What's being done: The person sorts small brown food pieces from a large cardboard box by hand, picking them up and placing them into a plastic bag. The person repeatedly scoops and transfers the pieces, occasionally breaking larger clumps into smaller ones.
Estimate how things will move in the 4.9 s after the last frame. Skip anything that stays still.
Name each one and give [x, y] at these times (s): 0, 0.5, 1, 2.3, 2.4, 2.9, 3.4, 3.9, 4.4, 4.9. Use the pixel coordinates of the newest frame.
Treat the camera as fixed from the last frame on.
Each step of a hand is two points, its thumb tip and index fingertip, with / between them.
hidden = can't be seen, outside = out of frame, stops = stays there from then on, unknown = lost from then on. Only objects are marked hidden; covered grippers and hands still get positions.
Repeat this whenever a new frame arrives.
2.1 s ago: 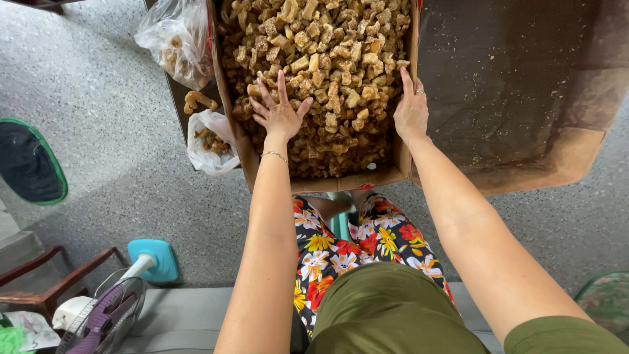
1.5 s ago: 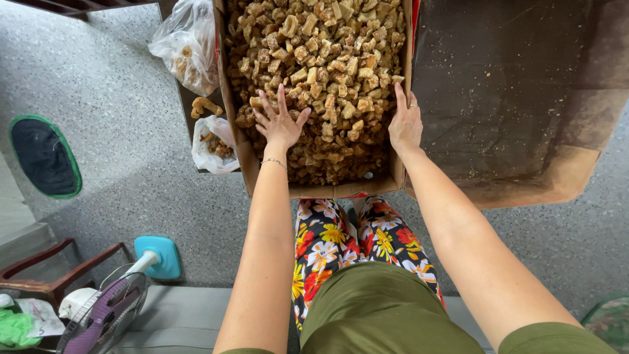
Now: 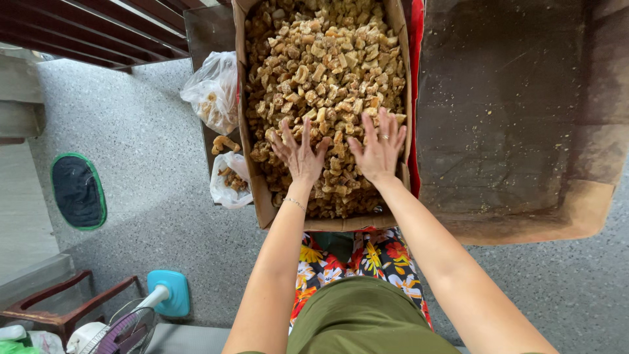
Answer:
small handful of brown food pieces: hidden hidden hidden [340, 219] [340, 218] [334, 216] [335, 215] [369, 215] [356, 229] [374, 228]
left hand: [327, 142]/[305, 120] [315, 142]/[299, 124] [311, 155]/[298, 138] [330, 207]/[335, 195] [335, 210]/[338, 197] [335, 198]/[335, 185] [323, 190]/[333, 180] [334, 197]/[347, 190] [320, 190]/[326, 177] [331, 202]/[339, 195]
right hand: [350, 138]/[368, 110] [328, 157]/[340, 130] [325, 164]/[337, 137] [352, 205]/[353, 187] [350, 206]/[350, 189] [339, 207]/[343, 195] [351, 203]/[351, 187] [390, 175]/[380, 178] [363, 193]/[354, 189] [389, 182]/[384, 188]

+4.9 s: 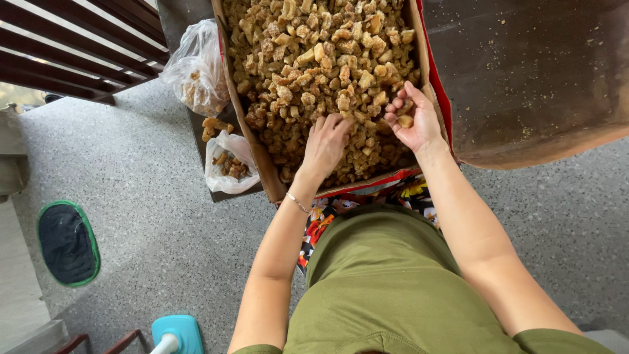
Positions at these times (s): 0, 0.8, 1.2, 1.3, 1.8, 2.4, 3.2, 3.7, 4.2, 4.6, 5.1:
small handful of brown food pieces: [404, 114] [362, 126] [368, 119] [369, 119] [367, 121] [477, 78] [484, 85] stops
handful of golden-brown food pieces: hidden hidden hidden hidden hidden hidden [352, 91] [347, 99] [381, 118] [396, 121] [366, 107]
left hand: [344, 130]/[352, 116] [346, 120]/[344, 104] [334, 117]/[336, 98] [331, 115]/[336, 98] [350, 122]/[349, 100] [375, 97]/[375, 74] [337, 94]/[335, 78] [344, 106]/[342, 93] [342, 100]/[343, 80] [338, 86]/[351, 66] [339, 99]/[339, 77]
right hand: [405, 84]/[400, 93] [356, 110]/[349, 111] [373, 105]/[358, 95] [377, 108]/[360, 98] [379, 99]/[359, 99] [491, 58]/[516, 45] [363, 99]/[356, 82] [359, 101]/[352, 87] [384, 90]/[375, 97] [392, 93]/[386, 95] [366, 85]/[355, 76]

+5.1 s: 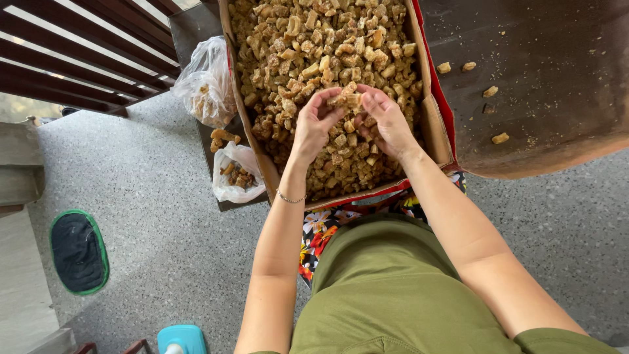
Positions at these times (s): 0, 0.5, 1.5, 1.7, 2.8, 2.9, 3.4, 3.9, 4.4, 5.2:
handful of golden-brown food pieces: [367, 118] [360, 112] [355, 115] [352, 118] [485, 93] [488, 96] [495, 99] stops
large handful of brown food pieces: hidden hidden hidden hidden hidden hidden [332, 98] [350, 120] [368, 132] [365, 142]
left hand: [341, 110]/[340, 89] [338, 112]/[337, 99] [343, 109]/[344, 103] [329, 98]/[346, 111] [340, 110]/[356, 95] [339, 111]/[362, 97] [330, 107]/[334, 103] [343, 128]/[343, 122] [355, 137]/[355, 123] [326, 127]/[323, 115]
right hand: [367, 96]/[357, 88] [368, 97]/[359, 100] [346, 126]/[345, 116] [348, 124]/[343, 118] [528, 58]/[544, 60] [517, 58]/[535, 57] [386, 104]/[380, 98] [357, 120]/[354, 116] [373, 114]/[367, 118] [363, 116]/[351, 118]

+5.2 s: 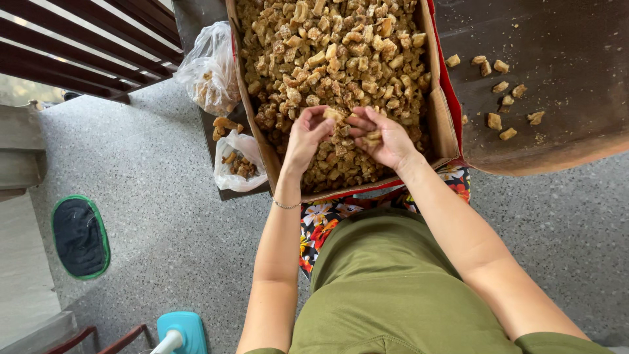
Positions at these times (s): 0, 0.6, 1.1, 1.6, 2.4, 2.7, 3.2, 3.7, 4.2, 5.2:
small open white plastic bag: [240, 162] [240, 162] [240, 162] [239, 162] [239, 163] [240, 161] [235, 155] [233, 156] [221, 149] [238, 156]
large handful of brown food pieces: [371, 136] [405, 118] [384, 131] [386, 133] [383, 133] [386, 132] [335, 125] [287, 117] [241, 110] hidden
oblong orange-brown food piece: hidden hidden [309, 127] [223, 163] hidden hidden hidden hidden hidden hidden
left hand: [332, 119]/[329, 107] [353, 117]/[354, 108] [301, 133]/[305, 125] [225, 161]/[216, 157] [239, 157]/[235, 141] [245, 150]/[245, 142] [220, 172]/[206, 150] [212, 172]/[211, 169] [189, 177]/[193, 169] [228, 179]/[227, 172]
right hand: [370, 109]/[357, 110] [405, 97]/[398, 100] [380, 109]/[377, 105] [381, 113]/[380, 106] [377, 114]/[380, 107] [379, 114]/[381, 107] [232, 128]/[234, 121] [234, 129]/[236, 127] [215, 102]/[226, 109] [229, 127]/[224, 131]

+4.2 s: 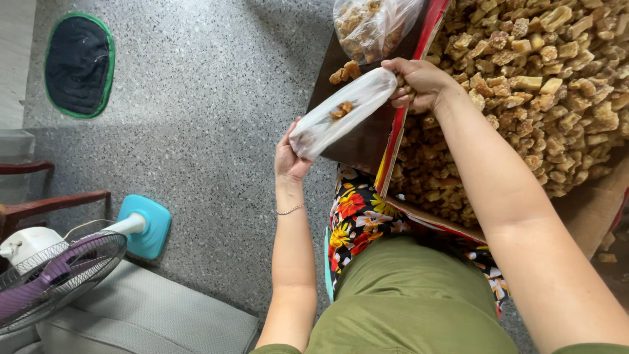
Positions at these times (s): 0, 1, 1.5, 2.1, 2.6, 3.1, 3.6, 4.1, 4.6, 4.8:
small open white plastic bag: [342, 114] [340, 126] [336, 121] [352, 127] [355, 121] [357, 118] [339, 123] stops
large handful of brown food pieces: [404, 90] hidden hidden hidden hidden [475, 103] [573, 169] [594, 208] [573, 209] [566, 211]
left hand: [290, 124]/[299, 117] [315, 143]/[319, 135] [306, 137]/[310, 129] [342, 156]/[331, 127] [353, 143]/[337, 109] [342, 133]/[332, 103] [592, 292]/[578, 289] outside [515, 184]/[531, 156] [479, 164]/[485, 147]
right hand: [382, 63]/[388, 79] [365, 96]/[355, 96] [366, 97]/[368, 91] [372, 106]/[374, 105] [373, 100]/[373, 96] [468, 70]/[466, 64] [581, 144]/[582, 136] [609, 184]/[614, 175] [604, 190]/[594, 180] [592, 191]/[587, 182]

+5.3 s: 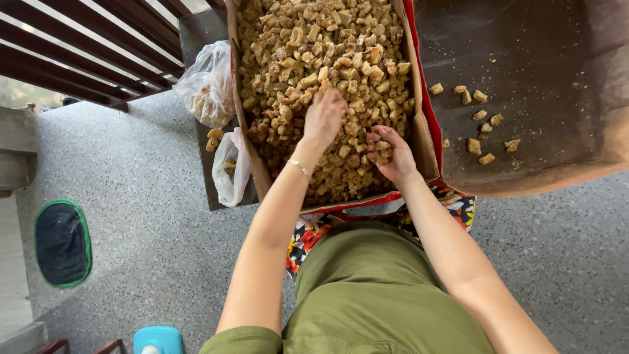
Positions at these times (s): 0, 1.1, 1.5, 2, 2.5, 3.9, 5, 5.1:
large handful of brown food pieces: [380, 149] [356, 139] [357, 136] [356, 137] [357, 139] [350, 133] [339, 145] [345, 141]
left hand: [343, 111]/[346, 110] [340, 103]/[348, 96] [337, 107]/[342, 97] [343, 120]/[349, 116] [336, 124]/[337, 106] [336, 120]/[339, 115] [325, 123]/[337, 132] [324, 120]/[337, 127]
right hand: [384, 130]/[380, 130] [379, 108]/[349, 110] [378, 110]/[349, 113] [376, 112]/[350, 120] [356, 122]/[351, 118] [357, 126]/[347, 120] [350, 134]/[342, 152] [360, 128]/[344, 139]

